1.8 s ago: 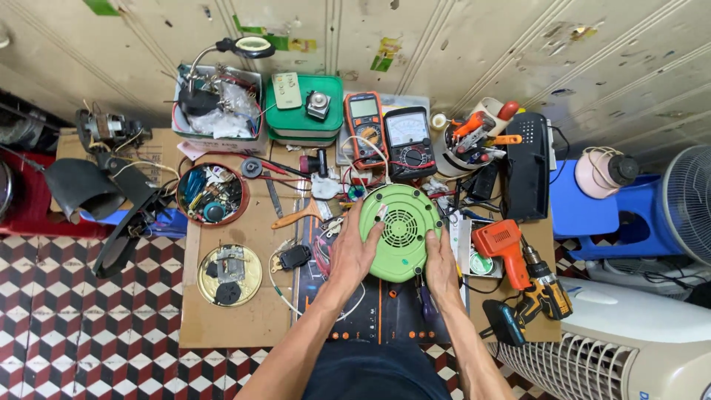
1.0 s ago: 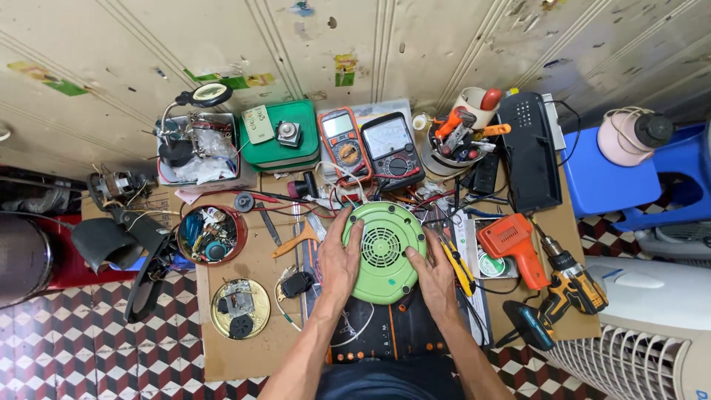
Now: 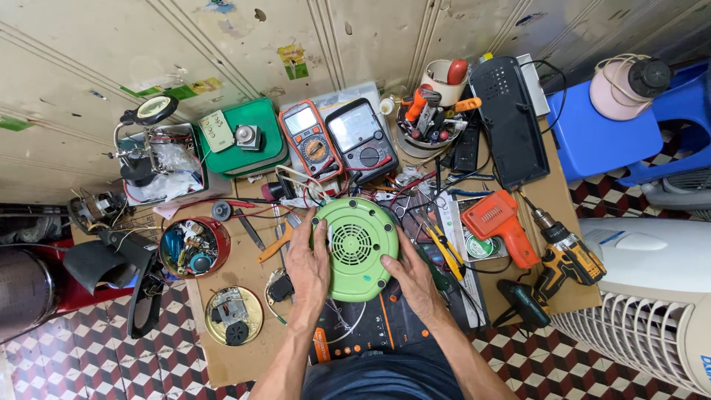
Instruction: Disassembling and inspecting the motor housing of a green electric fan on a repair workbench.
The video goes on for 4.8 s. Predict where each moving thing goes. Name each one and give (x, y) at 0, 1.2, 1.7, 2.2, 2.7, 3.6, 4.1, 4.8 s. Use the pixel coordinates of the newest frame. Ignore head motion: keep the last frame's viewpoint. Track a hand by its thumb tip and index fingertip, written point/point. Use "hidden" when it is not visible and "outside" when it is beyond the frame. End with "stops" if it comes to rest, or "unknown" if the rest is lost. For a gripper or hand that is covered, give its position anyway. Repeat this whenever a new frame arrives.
round green fan motor housing: (353, 248) (356, 249) (356, 250) (356, 250) (354, 249) (357, 234) (338, 260) (333, 273)
left hand: (321, 225)/(311, 210) (323, 228)/(314, 212) (323, 229)/(315, 212) (324, 230)/(314, 213) (305, 280)/(311, 267) (349, 276)/(345, 255) (298, 303)/(298, 281) (309, 301)/(284, 280)
right hand: (384, 259)/(393, 227) (397, 250)/(394, 229) (394, 253)/(398, 230) (391, 251)/(398, 226) (387, 244)/(401, 221) (362, 226)/(374, 217) (360, 243)/(372, 217) (357, 253)/(361, 226)

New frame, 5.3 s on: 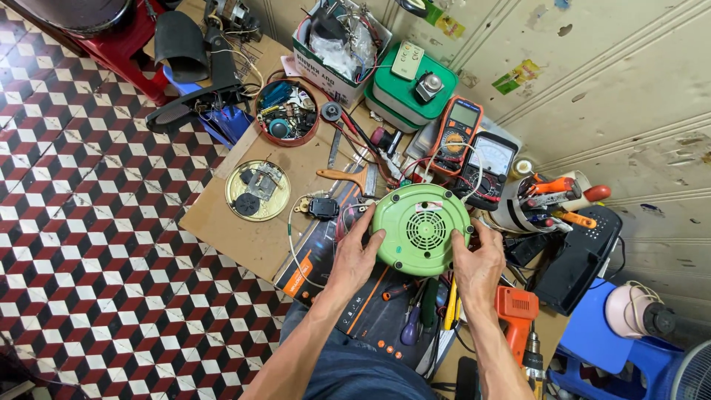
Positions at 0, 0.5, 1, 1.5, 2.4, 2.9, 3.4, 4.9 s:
round green fan motor housing: (422, 229) (424, 227) (428, 231) (444, 231) stops
left hand: (384, 232)/(372, 204) (388, 229)/(375, 201) (400, 281)/(402, 195) (434, 256)/(422, 180) (450, 203)/(451, 181) (448, 203)/(448, 180) (449, 204)/(447, 181) (445, 199)/(444, 177)
right hand: (456, 233)/(473, 220) (458, 232)/(477, 219) (471, 256)/(468, 246) (464, 263)/(471, 256) (457, 258)/(475, 248) (452, 261)/(475, 250) (453, 259)/(473, 251) (459, 257)/(476, 252)

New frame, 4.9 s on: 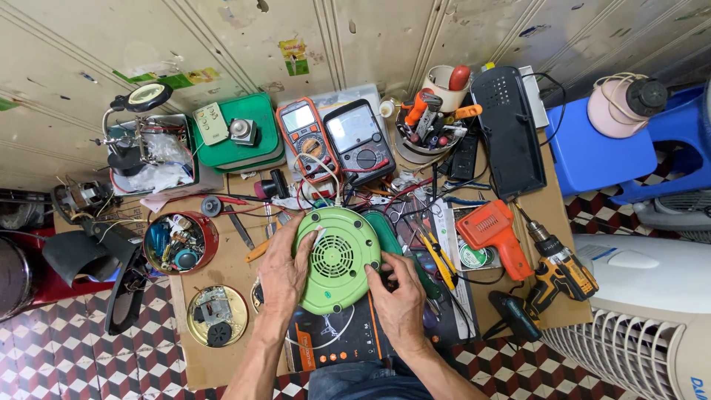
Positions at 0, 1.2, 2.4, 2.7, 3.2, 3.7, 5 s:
purple-handled screwdriver: (429, 316) (429, 316) (429, 316) (428, 311) (428, 304) (427, 297) (410, 303)
left hand: (315, 236)/(301, 215) (315, 235)/(302, 214) (302, 234)/(294, 218) (359, 284)/(303, 239) (365, 294)/(304, 239) (360, 292)/(296, 238) (310, 248)/(296, 229)
right hand: (368, 271)/(381, 252) (368, 270)/(382, 249) (440, 257)/(436, 248) (410, 304)/(414, 294) (396, 305)/(398, 290) (429, 310)/(437, 299) (407, 301)/(417, 292)

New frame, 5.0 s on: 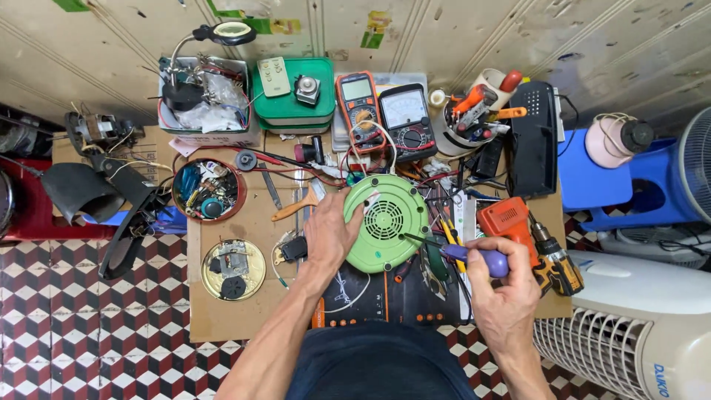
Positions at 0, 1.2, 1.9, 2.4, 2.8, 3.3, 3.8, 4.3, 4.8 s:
purple-handled screwdriver: (472, 258) hidden (421, 250) (398, 252) (405, 255) (401, 259) (412, 251) (412, 240) (422, 237)
right hand: (476, 253)/(486, 245) (405, 248)/(408, 237) (410, 245)/(427, 234) (404, 256)/(406, 236) (400, 254)/(412, 242) (401, 260)/(411, 228) (406, 247)/(415, 233) (401, 245)/(402, 227) (405, 241)/(407, 237)

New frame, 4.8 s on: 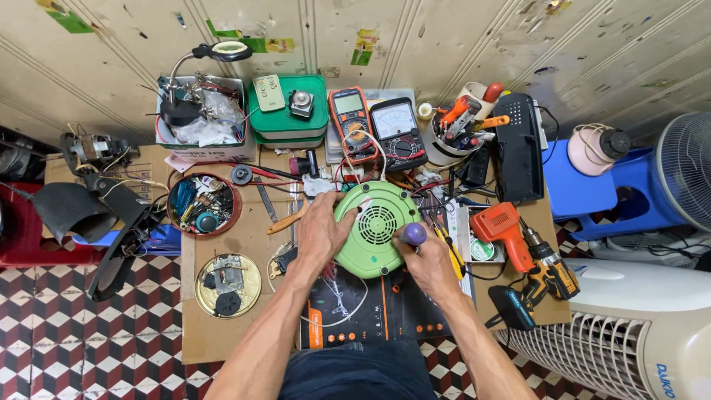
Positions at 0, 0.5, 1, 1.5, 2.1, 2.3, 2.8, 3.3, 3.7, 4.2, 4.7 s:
purple-handled screwdriver: (412, 234) (415, 247) (409, 247) (385, 198) (367, 200) (362, 205) (362, 198) (350, 204) (349, 203) (348, 203) (354, 197)
right hand: (397, 242)/(398, 238) (394, 249)/(400, 228) (402, 257)/(401, 234) (374, 201)/(383, 183) (358, 206)/(364, 187) (358, 212)/(359, 193) (355, 204)/(360, 184) (343, 208)/(346, 191) (345, 205)/(341, 175) (339, 214)/(344, 179) (342, 202)/(359, 189)

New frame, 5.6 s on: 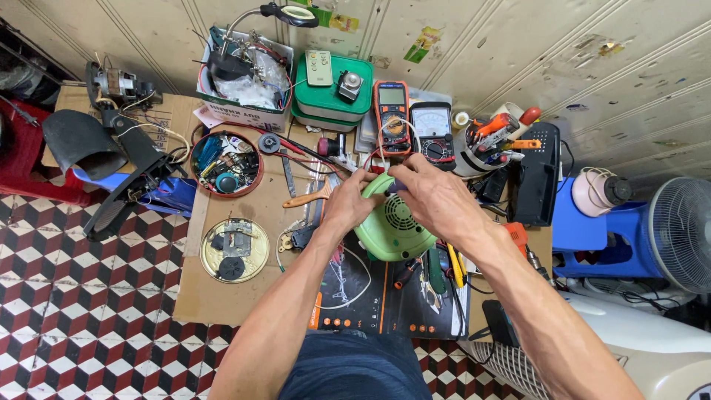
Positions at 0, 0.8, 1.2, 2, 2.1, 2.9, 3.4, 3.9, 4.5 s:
left hand: (384, 200)/(374, 179) (386, 201)/(377, 180) (384, 202)/(376, 181) (382, 201)/(378, 178) (383, 203)/(377, 180) (371, 235)/(356, 205) (372, 239)/(353, 209) stops
right hand: (397, 196)/(391, 166) (396, 180)/(420, 178) (397, 183)/(420, 183) (396, 197)/(398, 182) (394, 189)/(409, 184) (393, 200)/(401, 173) (383, 197)/(393, 181) (393, 187)/(419, 182) (390, 202)/(395, 181)

